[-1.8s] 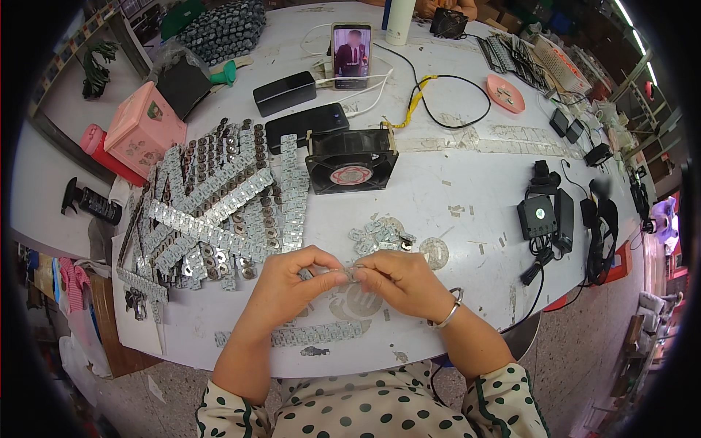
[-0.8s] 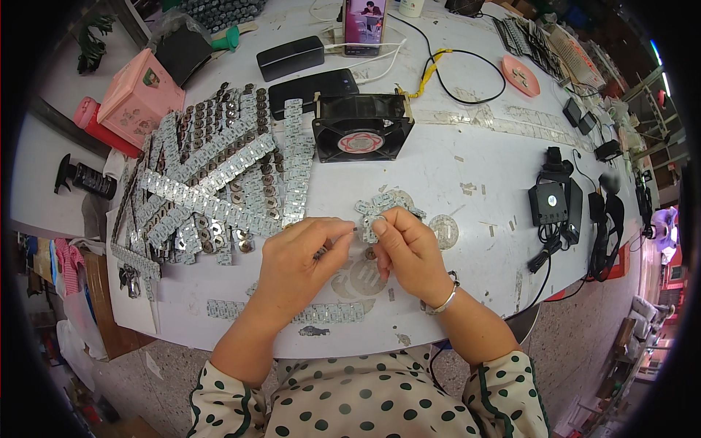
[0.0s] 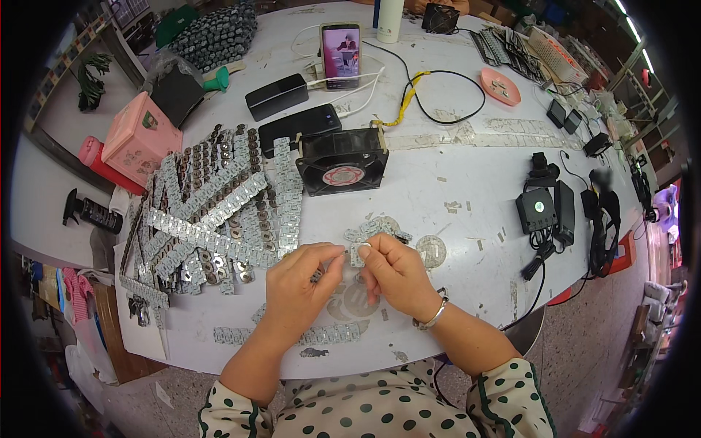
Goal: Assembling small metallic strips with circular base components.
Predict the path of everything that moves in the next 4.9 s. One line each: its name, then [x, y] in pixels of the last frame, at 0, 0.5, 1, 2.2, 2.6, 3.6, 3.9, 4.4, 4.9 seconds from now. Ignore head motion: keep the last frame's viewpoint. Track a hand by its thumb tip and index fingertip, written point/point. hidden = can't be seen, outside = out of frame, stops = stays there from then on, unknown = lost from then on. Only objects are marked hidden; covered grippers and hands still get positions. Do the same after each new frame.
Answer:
short silver metal strip of linked segments: [315, 275] [266, 311] [323, 277] [318, 278] [321, 277] [337, 279] [319, 286] [321, 289] [333, 275]
left hand: [339, 261]/[339, 250] [354, 272]/[356, 262] [346, 275]/[349, 262] [349, 268]/[343, 252] [348, 274]/[340, 250] [330, 283]/[333, 266] [328, 288]/[328, 279] [331, 292]/[330, 280] [342, 286]/[339, 277]
right hand: [362, 248]/[361, 262] [383, 248]/[393, 252] [366, 274]/[361, 273] [365, 249]/[367, 266] [368, 249]/[372, 263] [355, 277]/[351, 270] [356, 282]/[353, 276] [356, 286]/[355, 288] [357, 271]/[360, 281]

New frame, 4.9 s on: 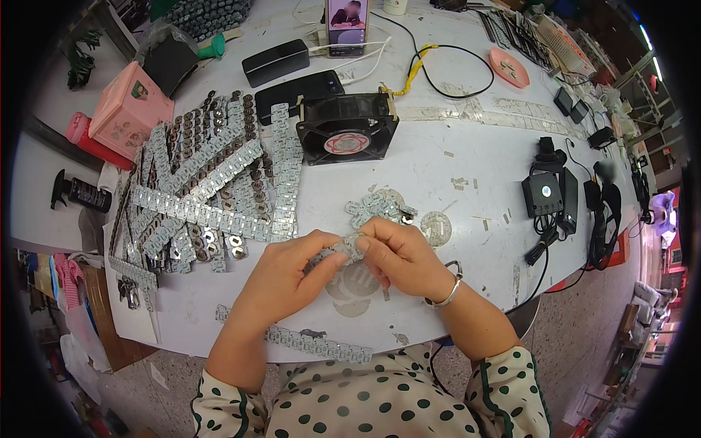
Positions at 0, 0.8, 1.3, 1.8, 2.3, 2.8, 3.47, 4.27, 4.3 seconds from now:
short silver metal strip of linked segments: [333, 252] [345, 229] [340, 247] [334, 252] [332, 260] [347, 244] [350, 230] [325, 260] [326, 256]
left hand: [343, 264]/[340, 254] [340, 241]/[338, 226] [340, 251]/[345, 232] [344, 249]/[348, 235] [342, 263]/[340, 262] [341, 253]/[342, 241] [342, 245]/[344, 231] [340, 265]/[333, 267] [339, 263]/[332, 264]
right hand: [359, 249]/[362, 259] [367, 229]/[366, 239] [383, 224]/[390, 226] [383, 230]/[384, 230] [364, 257]/[365, 254] [363, 235]/[370, 242] [366, 228]/[368, 240] [361, 259]/[357, 260] [362, 255]/[359, 257]

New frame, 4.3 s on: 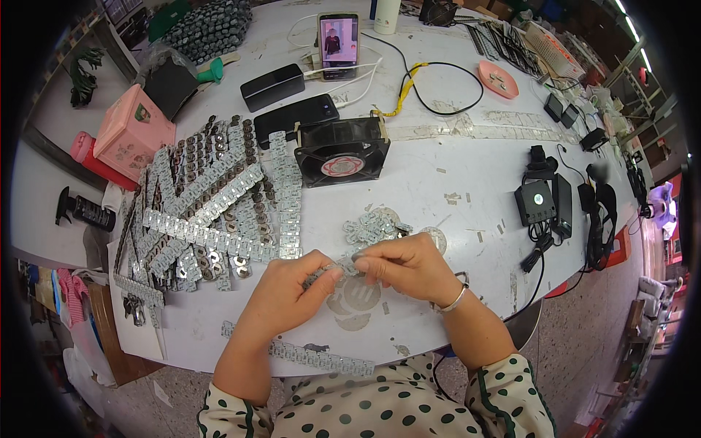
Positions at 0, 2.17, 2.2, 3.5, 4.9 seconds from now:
short silver metal strip of linked segments: [325, 272] [338, 258] [338, 262] [344, 277] [345, 253]
left hand: [338, 278]/[332, 279] [331, 267]/[333, 247] [332, 269]/[333, 248] [342, 282]/[341, 270] [346, 262]/[349, 248]
right hand: [360, 270]/[357, 271] [373, 247]/[378, 244] [372, 251]/[375, 247] [366, 266]/[369, 280] [371, 244]/[378, 254]

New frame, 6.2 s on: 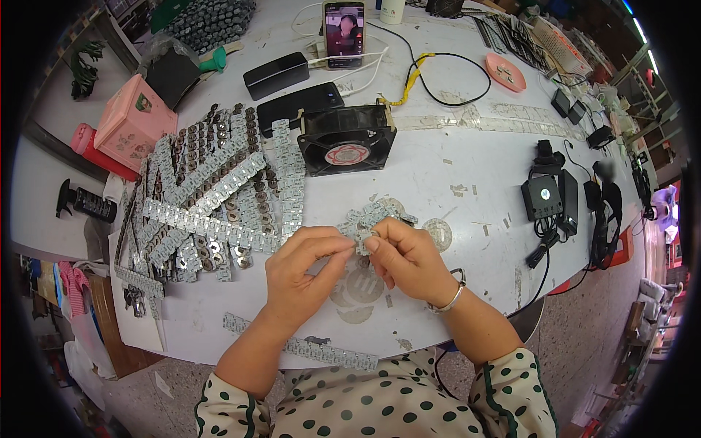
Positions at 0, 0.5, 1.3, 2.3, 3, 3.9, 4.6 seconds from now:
right hand: [369, 243]/[375, 253] [369, 241]/[372, 254] [370, 258]/[366, 260] [368, 240]/[372, 251] [380, 237]/[387, 240] [374, 248]/[374, 261] [369, 237]/[374, 250]

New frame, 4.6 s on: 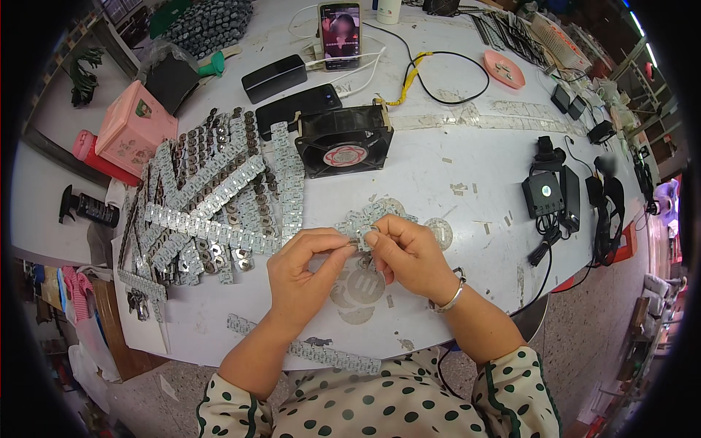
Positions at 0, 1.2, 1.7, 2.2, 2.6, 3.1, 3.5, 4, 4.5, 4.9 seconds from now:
short silver metal strip of linked segments: [352, 243] [352, 243] [354, 248] [354, 247] [354, 260] [356, 250] [353, 245] [349, 238] [355, 240] [363, 255]
left hand: [345, 252]/[343, 241] [348, 254]/[346, 243] [353, 259]/[352, 243] [346, 255]/[344, 239] [343, 268]/[344, 256] [348, 262]/[351, 250] [348, 258]/[349, 246] [344, 250]/[344, 237] [349, 251]/[351, 237] [352, 259]/[359, 242]
right hand: [368, 237]/[374, 250] [372, 235]/[375, 249] [379, 241]/[391, 249] [374, 249]/[370, 250] [367, 265]/[366, 273] [370, 244]/[375, 256] [370, 241]/[376, 253] [370, 240]/[372, 252] [377, 236]/[382, 245] [370, 257]/[366, 261]

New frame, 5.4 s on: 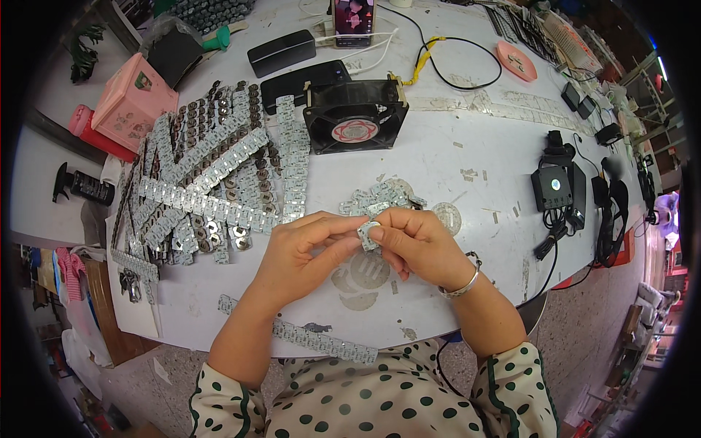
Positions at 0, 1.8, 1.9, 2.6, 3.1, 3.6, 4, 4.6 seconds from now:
long silver metal strip of linked segments: [297, 335] [323, 245] [322, 239] [241, 276] [302, 272] [251, 270] [243, 269] [255, 269]
left hand: [352, 242]/[363, 221] [328, 256]/[328, 222] [327, 247]/[331, 212] [346, 264]/[340, 253] [334, 280]/[339, 275] [340, 235]/[344, 222] [329, 214]/[325, 204] [348, 223]/[344, 208]
right hand: [372, 231]/[378, 248] [377, 205]/[373, 216] [378, 200]/[374, 211] [369, 256]/[363, 248] [358, 268]/[357, 270] [368, 221]/[373, 222] [364, 229]/[369, 228] [374, 213]/[377, 224]

